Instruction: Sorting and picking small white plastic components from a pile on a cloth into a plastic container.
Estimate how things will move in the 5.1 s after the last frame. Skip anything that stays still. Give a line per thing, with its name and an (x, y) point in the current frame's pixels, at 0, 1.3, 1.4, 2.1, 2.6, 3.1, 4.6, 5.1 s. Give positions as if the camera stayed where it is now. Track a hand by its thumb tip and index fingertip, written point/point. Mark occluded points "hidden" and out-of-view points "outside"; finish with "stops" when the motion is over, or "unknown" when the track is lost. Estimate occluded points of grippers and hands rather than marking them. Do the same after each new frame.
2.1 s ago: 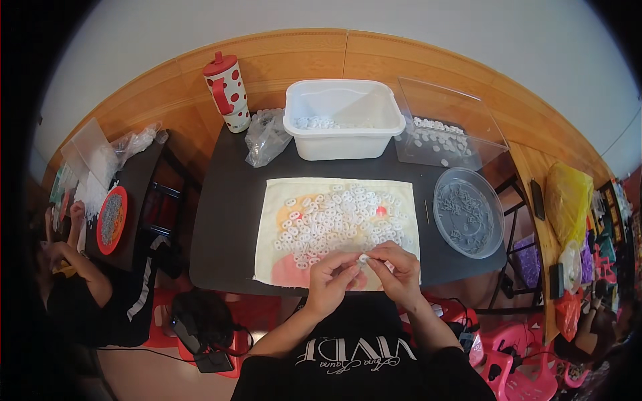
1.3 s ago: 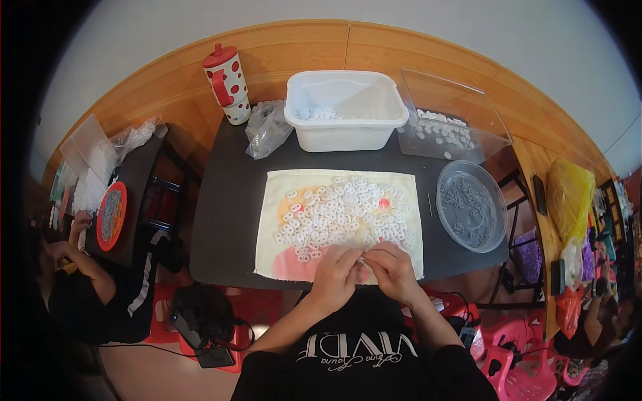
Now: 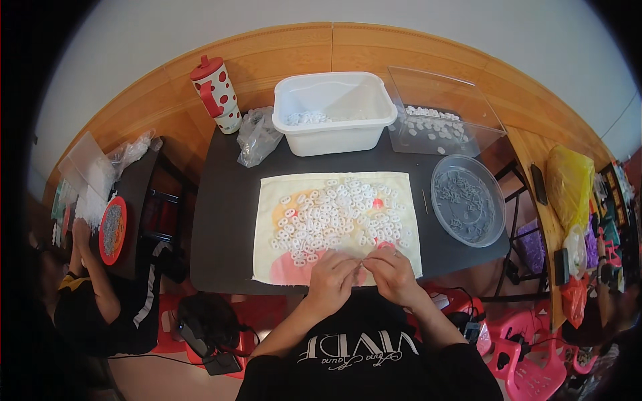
left hand: (354, 269)/(358, 262) (350, 285)/(357, 266) (350, 285)/(357, 266) (352, 276)/(357, 261) (358, 276)/(361, 265) (351, 272)/(352, 263) (346, 256)/(347, 247) (348, 264)/(351, 261)
right hand: (373, 267)/(368, 263) (373, 283)/(364, 271) (373, 283)/(363, 270) (407, 228)/(402, 229) (396, 205)/(394, 202) (365, 247)/(361, 242) (361, 252)/(353, 237) (474, 215)/(472, 208)

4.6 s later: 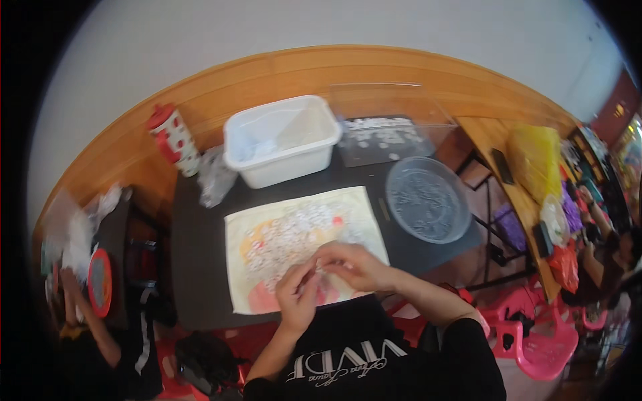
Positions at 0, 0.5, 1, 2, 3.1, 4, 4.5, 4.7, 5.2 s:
left hand: (316, 275)/(315, 266) (320, 282)/(322, 279) (321, 281)/(323, 277) (320, 277)/(324, 274) (321, 278)/(326, 276) (320, 276)/(323, 271) (324, 281)/(320, 273) (322, 280)/(323, 270) (328, 280)/(332, 273)
right hand: (328, 269)/(318, 256) (437, 212)/(434, 206) (423, 219)/(420, 215) (332, 270)/(329, 265) (337, 272)/(324, 270) (336, 276)/(335, 269) (330, 280)/(327, 263) (332, 277)/(326, 259) (339, 276)/(329, 265)

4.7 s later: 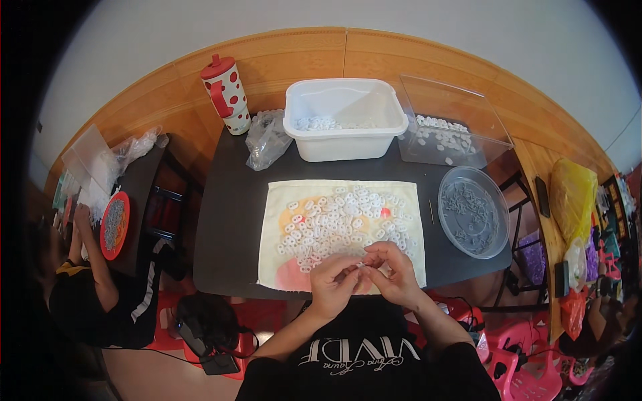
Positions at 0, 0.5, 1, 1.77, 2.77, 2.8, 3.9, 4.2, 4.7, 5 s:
white oval plastic cap: hidden hidden hidden (370, 250) (362, 261) (362, 261) hidden hidden hidden hidden
right hand: (366, 269)/(366, 249) (374, 269)/(368, 256) (373, 249)/(370, 245) (378, 254)/(371, 246) (373, 264)/(367, 258) (373, 264)/(367, 258) (378, 271)/(370, 266) stops

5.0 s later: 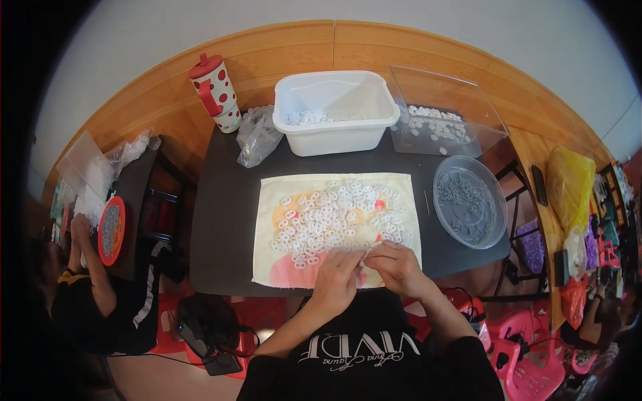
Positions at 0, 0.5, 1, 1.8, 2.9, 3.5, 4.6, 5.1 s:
small white plastic component: (361, 264) hidden hidden hidden hidden (425, 98) hidden hidden
left hand: (356, 268)/(364, 252) (356, 268)/(360, 260) (362, 275)/(363, 262) (363, 279)/(362, 266) (363, 282)/(362, 265) (369, 279)/(363, 259) (351, 268)/(349, 249) (352, 269)/(356, 263)
right hand: (377, 267)/(368, 263) (374, 267)/(365, 263) (375, 270)/(370, 266) (376, 281)/(368, 274) (371, 278)/(370, 274) (456, 108)/(455, 108) (362, 266)/(360, 256) (405, 239)/(403, 232)

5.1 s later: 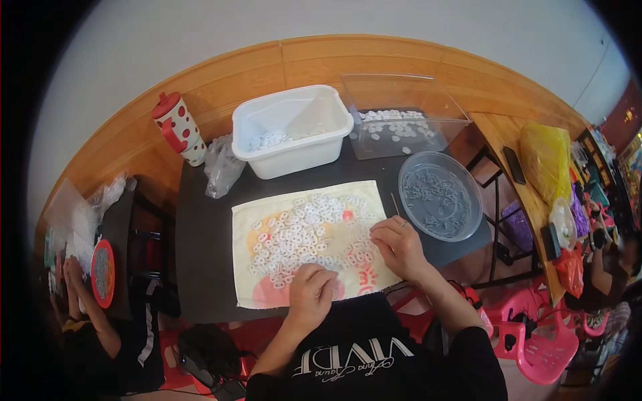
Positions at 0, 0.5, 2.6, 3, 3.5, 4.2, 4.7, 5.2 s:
small white plastic component: hidden hidden (330, 268) (332, 269) (330, 269) (331, 269) (311, 264) (316, 268)
left hand: (331, 281)/(333, 275) (336, 280)/(334, 267) (327, 274)/(328, 265) (327, 274)/(329, 264) (328, 274)/(330, 264) (328, 274)/(328, 265) (307, 269)/(305, 263) (313, 271)/(310, 257)
right hand: (378, 244)/(374, 238) (356, 240)/(357, 231) (439, 211)/(436, 209) (352, 261)/(349, 258) (340, 269)/(337, 264) (356, 246)/(355, 246) (342, 277)/(336, 272) (340, 283)/(331, 275)

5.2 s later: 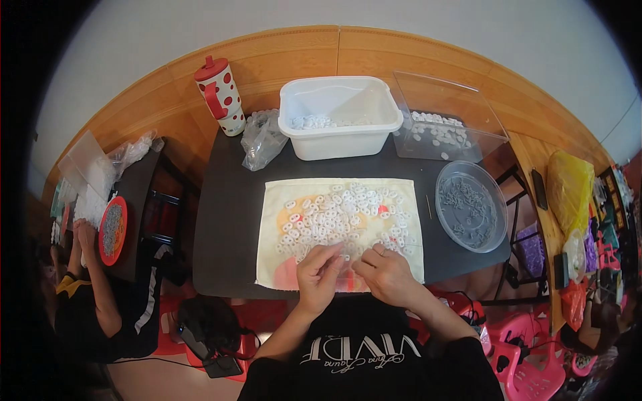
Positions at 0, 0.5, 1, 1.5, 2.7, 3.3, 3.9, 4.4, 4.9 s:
small white plastic component: (345, 257) (352, 258) (363, 264) (369, 266) (366, 265) (365, 267) (363, 270) hidden hidden
white oval plastic cap: hidden hidden (380, 262) (371, 257) (367, 262) (365, 265) (363, 268) hidden hidden
left hand: (341, 259)/(341, 245) (345, 262)/(346, 254) (357, 267)/(357, 251) (363, 271)/(365, 247) (360, 272)/(364, 254) (360, 272)/(364, 256) (359, 273)/(365, 259) (362, 279)/(365, 264) (363, 289)/(363, 272)
right hand: (364, 275)/(358, 267) (371, 276)/(369, 273) (385, 266)/(383, 260) (378, 262)/(377, 255) (376, 266)/(374, 260) (374, 269)/(373, 265) (375, 271)/(369, 268) (377, 272)/(371, 270) (369, 285)/(369, 279)

